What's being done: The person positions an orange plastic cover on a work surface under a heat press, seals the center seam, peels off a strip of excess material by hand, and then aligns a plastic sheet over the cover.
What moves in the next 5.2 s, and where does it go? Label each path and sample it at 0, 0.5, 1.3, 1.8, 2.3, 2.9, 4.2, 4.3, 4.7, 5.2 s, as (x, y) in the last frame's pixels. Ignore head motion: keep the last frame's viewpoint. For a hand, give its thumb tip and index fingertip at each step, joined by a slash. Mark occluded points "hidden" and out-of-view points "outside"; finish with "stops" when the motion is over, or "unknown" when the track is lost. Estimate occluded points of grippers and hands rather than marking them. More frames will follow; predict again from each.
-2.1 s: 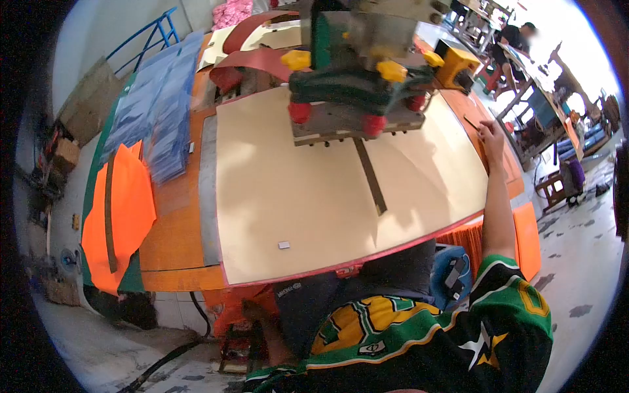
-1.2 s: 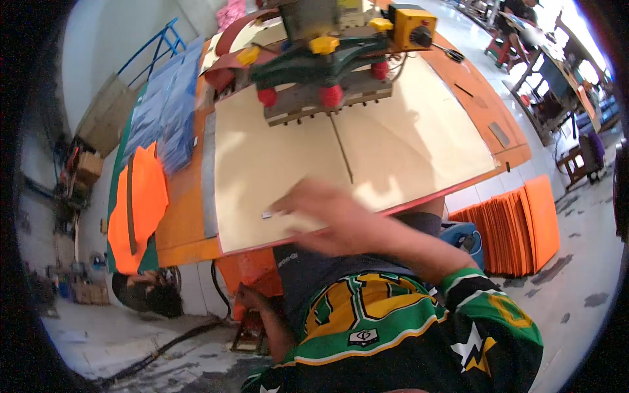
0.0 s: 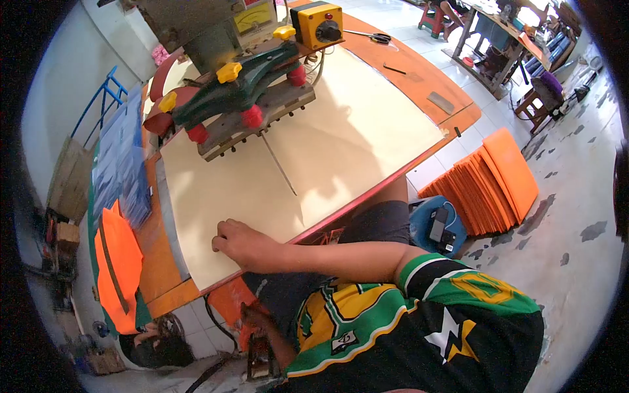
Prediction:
orange plastic cover with gold print: hidden hidden hidden hidden (203, 327) (198, 347) (249, 241) (246, 242) (265, 218) (298, 238)
left hand: (240, 305)/(243, 302) (232, 312)/(233, 309) (220, 314)/(219, 310) (208, 322)/(208, 318) (176, 341)/(173, 334) (141, 360)/(128, 345) (207, 352)/(170, 301) (195, 352)/(175, 318) (156, 293)/(153, 290) (168, 269)/(170, 269)
right hand: (231, 251)/(220, 246) (235, 250)/(227, 243) (261, 288)/(239, 284) (447, 96)/(447, 93) (409, 163)/(397, 164) (272, 337)/(228, 325) (333, 111)/(330, 103) (339, 109)/(337, 99) (391, 104)/(382, 98) (407, 145)/(399, 139)

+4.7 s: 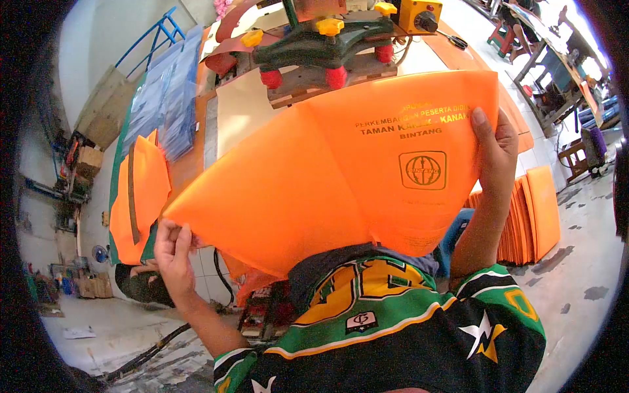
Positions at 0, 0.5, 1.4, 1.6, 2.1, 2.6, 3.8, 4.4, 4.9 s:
orange plastic cover with gold print: (339, 177) (359, 205) (353, 165) (348, 145) (341, 127) (343, 124) (343, 120) (342, 115) (343, 114)
left hand: (182, 229)/(180, 225) (204, 207)/(205, 207) (240, 148)/(233, 151) (242, 121)/(236, 125) (236, 103)/(230, 109) (240, 109)/(236, 108) (241, 110)/(235, 97) stops
right hand: (478, 108)/(468, 100) (475, 150)/(468, 142) (423, 99)/(429, 102) (410, 77)/(419, 81) (394, 56)/(408, 65) (404, 64)/(407, 65) (408, 68)/(404, 60) stops

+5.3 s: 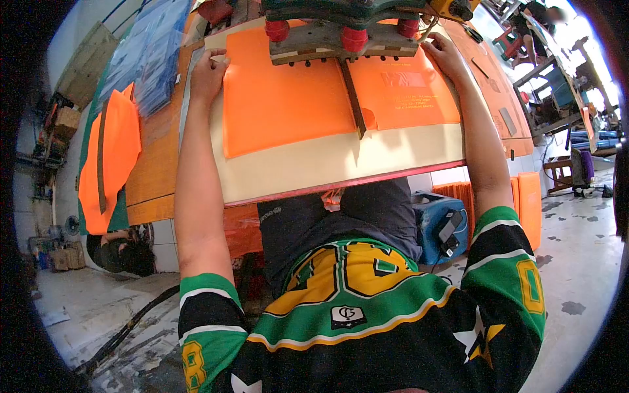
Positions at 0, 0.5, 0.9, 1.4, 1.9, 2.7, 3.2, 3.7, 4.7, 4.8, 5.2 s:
orange plastic cover with gold print: (345, 81) (344, 80) (345, 81) (345, 81) (345, 80) (345, 81) (347, 85) (341, 84) (350, 92) stops
right hand: (422, 43)/(423, 36) (421, 42)/(422, 37) (421, 42)/(421, 38) (422, 43)/(422, 39) (423, 42)/(422, 39) (423, 43)/(422, 39) (423, 44)/(424, 40) (434, 47)/(434, 45) (456, 56)/(457, 52) (455, 55)/(457, 51) (460, 59)/(462, 55)

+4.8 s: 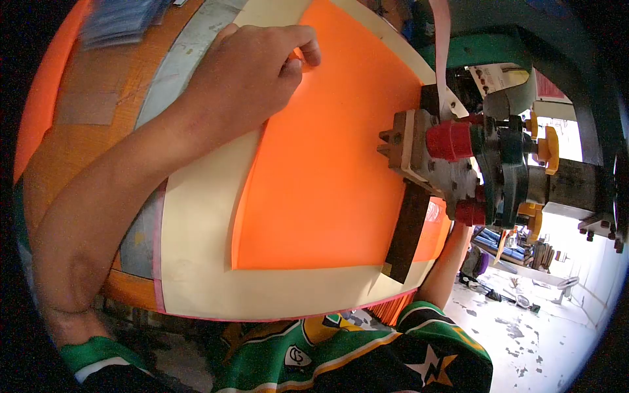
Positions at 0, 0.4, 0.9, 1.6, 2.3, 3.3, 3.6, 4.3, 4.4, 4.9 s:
orange plastic cover with gold print: (378, 177) (381, 179) (380, 182) (383, 197) (385, 195) (381, 196) (369, 189) (363, 165) (366, 172) (370, 165)
left hand: (294, 58)/(303, 52) (291, 64)/(303, 59) (288, 64)/(306, 55) (301, 79)/(315, 71) (282, 54)/(292, 48) (307, 73)/(313, 67) (295, 63)/(299, 58) (295, 47)/(305, 38) (296, 59)/(302, 49) (293, 48)/(296, 40)
right hand: (463, 180)/(465, 175) (463, 185)/(466, 179) (463, 185)/(466, 181) (461, 182)/(464, 177) (459, 183)/(460, 173) (458, 175)/(456, 168) (461, 176)/(459, 170) (455, 167)/(456, 158) (458, 172)/(458, 162) (453, 163)/(452, 154)

